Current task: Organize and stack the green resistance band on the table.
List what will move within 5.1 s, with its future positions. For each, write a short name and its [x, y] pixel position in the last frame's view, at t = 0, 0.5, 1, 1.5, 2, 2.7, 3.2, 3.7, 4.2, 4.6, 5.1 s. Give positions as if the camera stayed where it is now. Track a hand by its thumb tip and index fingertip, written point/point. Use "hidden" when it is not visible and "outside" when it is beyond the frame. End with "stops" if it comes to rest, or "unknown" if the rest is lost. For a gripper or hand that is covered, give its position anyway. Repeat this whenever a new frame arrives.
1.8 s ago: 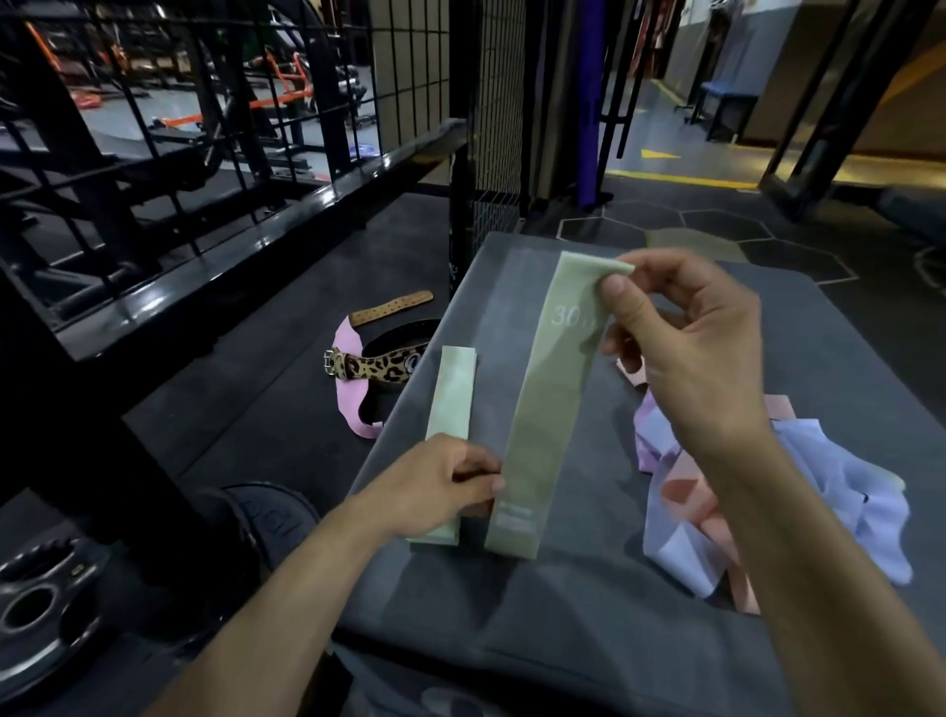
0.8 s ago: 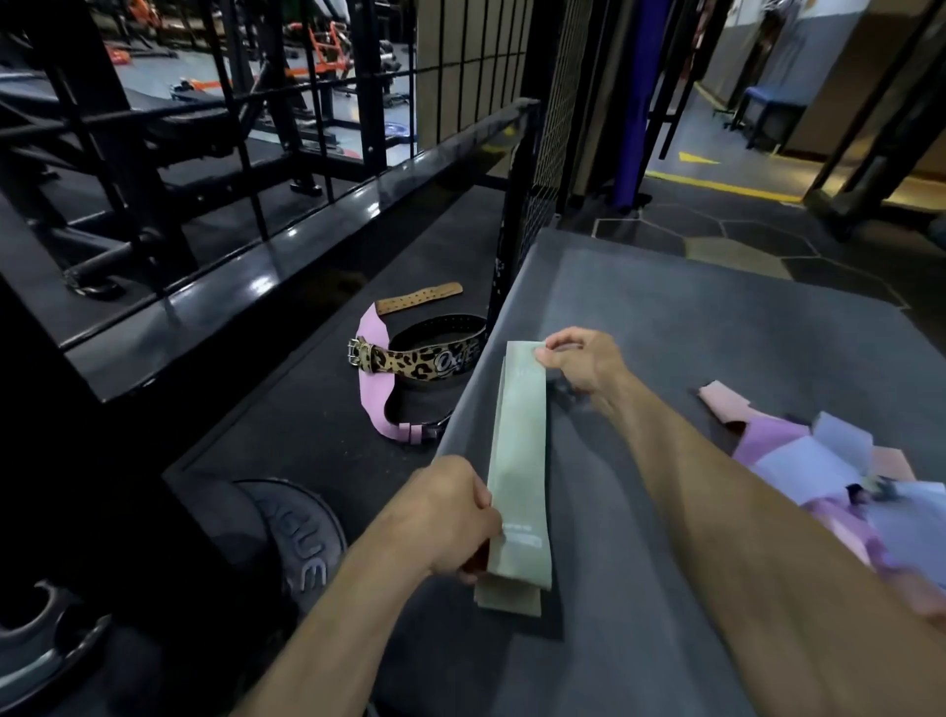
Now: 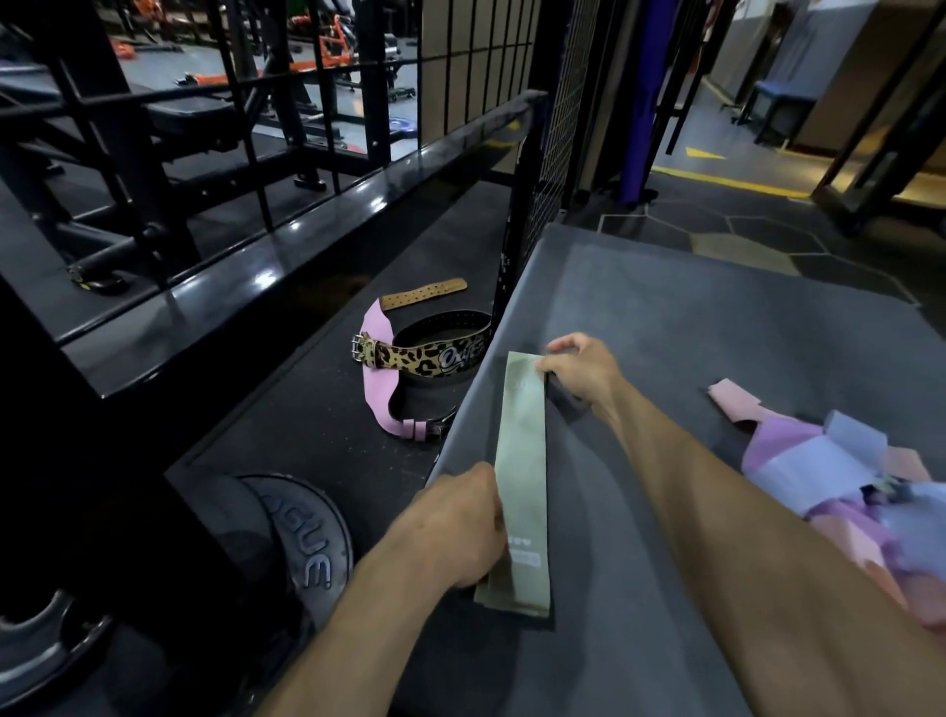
green resistance band: hidden hidden hidden hidden hidden hidden [926, 481] outside outside outside outside
left hand: [492, 515]/[491, 506] [579, 542]/[506, 479] [563, 536]/[492, 478] [572, 548]/[487, 484] [560, 564]/[495, 499] [578, 502]/[490, 491] [801, 537]/[752, 532] [859, 534]/[833, 530] [865, 542]/[826, 534] [899, 574]/[869, 551] [924, 520]/[941, 536]
right hand: [536, 362]/[550, 352] [492, 378]/[542, 330] [502, 379]/[536, 356] [490, 391]/[540, 342] [499, 409]/[542, 343] [514, 388]/[561, 357] outside [896, 477]/[914, 459] outside outside outside

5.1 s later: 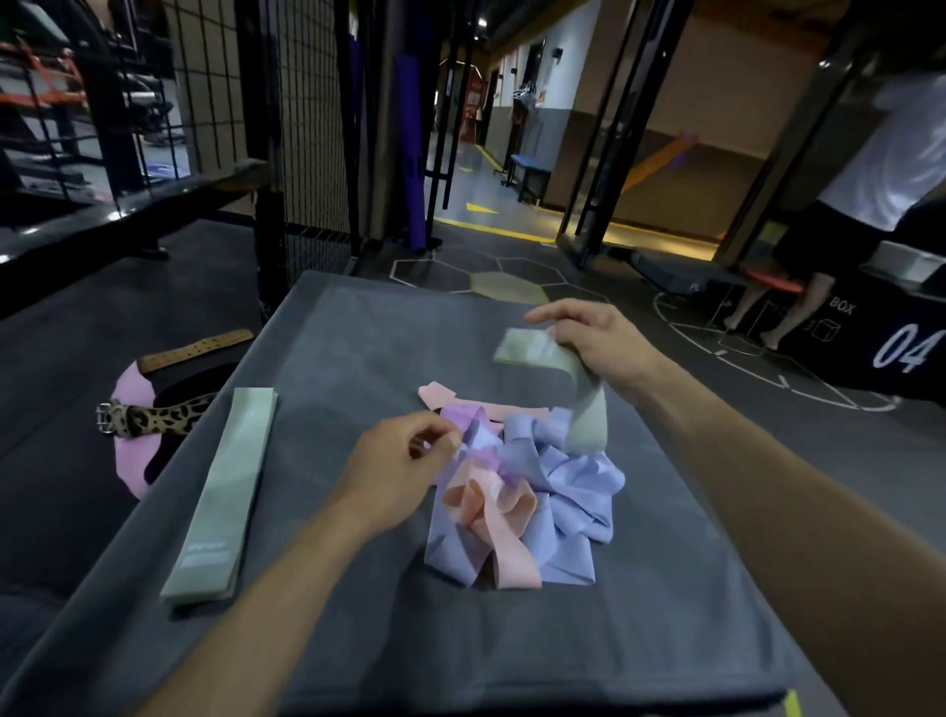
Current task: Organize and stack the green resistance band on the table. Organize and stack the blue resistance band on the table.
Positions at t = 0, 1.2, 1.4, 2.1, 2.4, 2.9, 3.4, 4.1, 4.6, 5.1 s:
green resistance band: [569, 373] [275, 412] [296, 431] [306, 383] [296, 374] [251, 395] [238, 469] [240, 485] [238, 487] [231, 485]
left hand: [451, 437]/[458, 444] [266, 409]/[252, 404] [310, 427]/[297, 449] [299, 431]/[315, 409] [273, 428]/[295, 431] [206, 474]/[208, 500] [195, 516]/[178, 516] [192, 524]/[192, 523] [200, 481]/[198, 469] [205, 493]/[231, 461]
right hand: [554, 336]/[527, 324] [431, 444]/[422, 436] [398, 413]/[380, 404] [297, 271]/[296, 259] [298, 236]/[299, 229] [286, 263]/[290, 266] [258, 368]/[257, 367] [259, 391]/[260, 385] [246, 397]/[286, 388] [236, 466]/[239, 467]

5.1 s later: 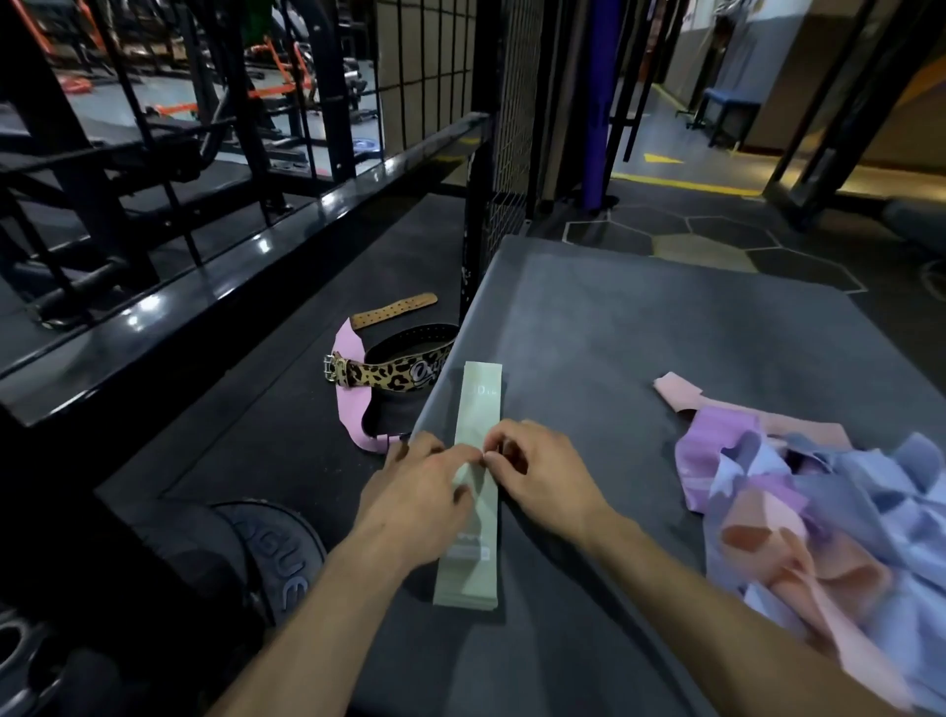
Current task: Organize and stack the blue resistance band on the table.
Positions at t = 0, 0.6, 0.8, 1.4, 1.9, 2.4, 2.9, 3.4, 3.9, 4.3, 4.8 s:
green resistance band: [476, 473] [494, 454] stops
blue resistance band: hidden [748, 607] [748, 607] [766, 613] [822, 528] [852, 468] [679, 488] [695, 475] [701, 502] [637, 485] [637, 463]
pink resistance band: [806, 569] [806, 569] [806, 569] [809, 600] [886, 539] [937, 558] stops
left hand: [461, 482]/[481, 449] [648, 507]/[655, 489] [723, 544]/[723, 527] [770, 607]/[806, 583] [814, 537]/[822, 528] [941, 350]/outside [674, 362]/[665, 324] [680, 337]/[713, 306] [635, 367]/[646, 360] [543, 337]/[563, 322] [489, 458]/[516, 414]
right hand: [485, 455]/[487, 456] [805, 492]/[790, 497] [901, 520]/[870, 503] [846, 566]/[803, 493] outside [917, 427]/[842, 465] [697, 473]/[664, 466] [717, 456]/[685, 479] [696, 459]/[714, 479] [699, 589]/[718, 588] [768, 453]/[787, 424]

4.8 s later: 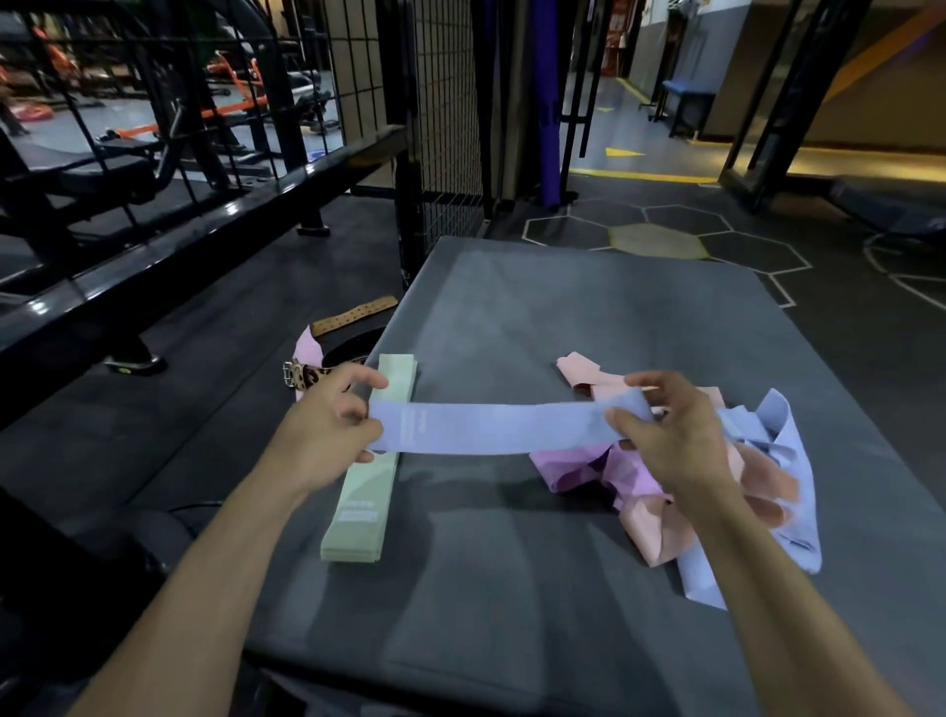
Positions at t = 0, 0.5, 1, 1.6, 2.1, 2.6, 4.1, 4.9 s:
blue resistance band: [503, 429] [515, 437] [440, 425] [449, 437] [442, 431] [467, 508] stops
blue resistance band: hidden hidden hidden hidden [656, 441] [676, 437] [621, 385] [584, 454]
left hand: [364, 432]/[385, 392] [410, 485]/[422, 478] [442, 537]/[463, 529] [440, 528]/[461, 538] [444, 532]/[469, 536] [523, 524]/[543, 509] [542, 406]/[537, 408] [525, 398]/[575, 380]
right hand: [611, 411]/[628, 385] [611, 362]/[609, 351] [467, 341]/[463, 339] [470, 365]/[460, 359] [486, 392]/[477, 375] [695, 423]/[705, 427] [623, 365]/[607, 364] [589, 400]/[573, 386]

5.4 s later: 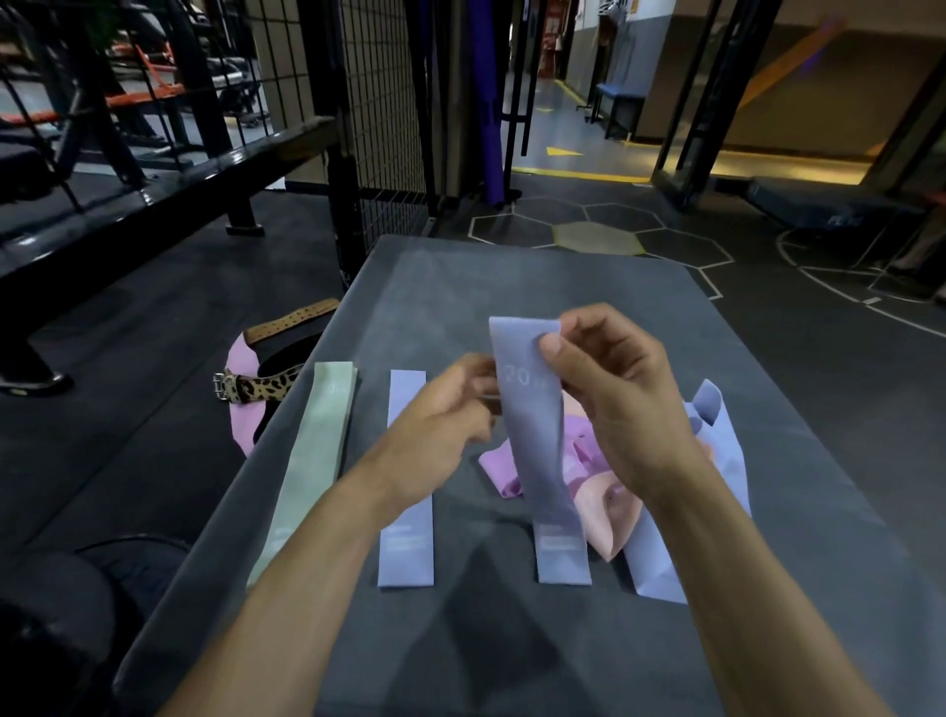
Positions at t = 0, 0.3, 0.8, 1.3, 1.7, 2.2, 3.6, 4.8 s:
blue resistance band: [538, 444] [498, 387] [434, 336] [400, 440] [395, 452] [402, 457] [410, 466] [410, 440]
blue resistance band: hidden hidden hidden hidden hidden hidden [642, 401] [705, 434]
left hand: [486, 425]/[518, 372] [498, 442]/[517, 446] [423, 428]/[425, 460] [364, 523]/[383, 543] [386, 524]/[379, 536] [392, 515]/[389, 535] [400, 510]/[393, 485] [546, 456]/[537, 468]
right hand: [541, 345]/[554, 342] [528, 271]/[542, 269] [486, 198]/[493, 203] [419, 342]/[423, 334] [417, 374]/[418, 366] [413, 378]/[415, 373] [418, 379]/[418, 373] [686, 438]/[698, 449]

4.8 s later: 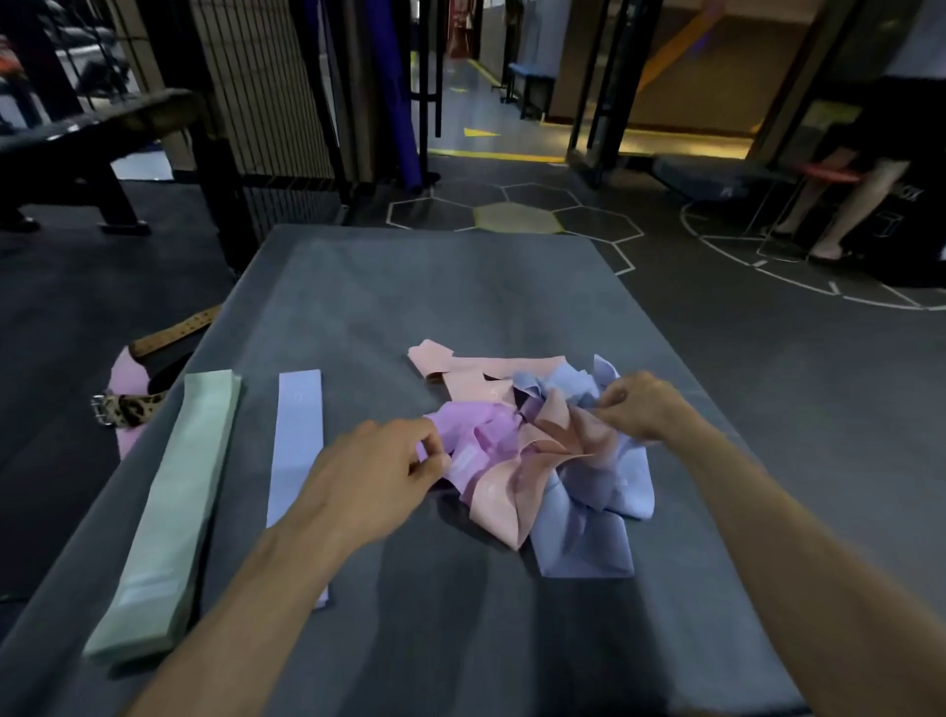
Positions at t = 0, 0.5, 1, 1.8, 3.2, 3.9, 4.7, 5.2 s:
blue resistance band: [599, 407] [614, 379] [494, 324] [341, 469] [299, 484] [230, 356] [246, 445] [251, 466]
left hand: [439, 451]/[431, 465] [447, 439]/[428, 463] [409, 361]/[431, 375] [349, 357]/[362, 341] [400, 371]/[403, 343] [330, 438]/[349, 446] [267, 510]/[268, 499] [253, 526]/[262, 526]
right hand: [589, 412]/[601, 421] [618, 334]/[634, 345] [558, 266]/[552, 281] [424, 485]/[418, 458] [423, 345]/[416, 344] [385, 145]/[373, 146] [306, 340]/[304, 341] [294, 369]/[294, 365]

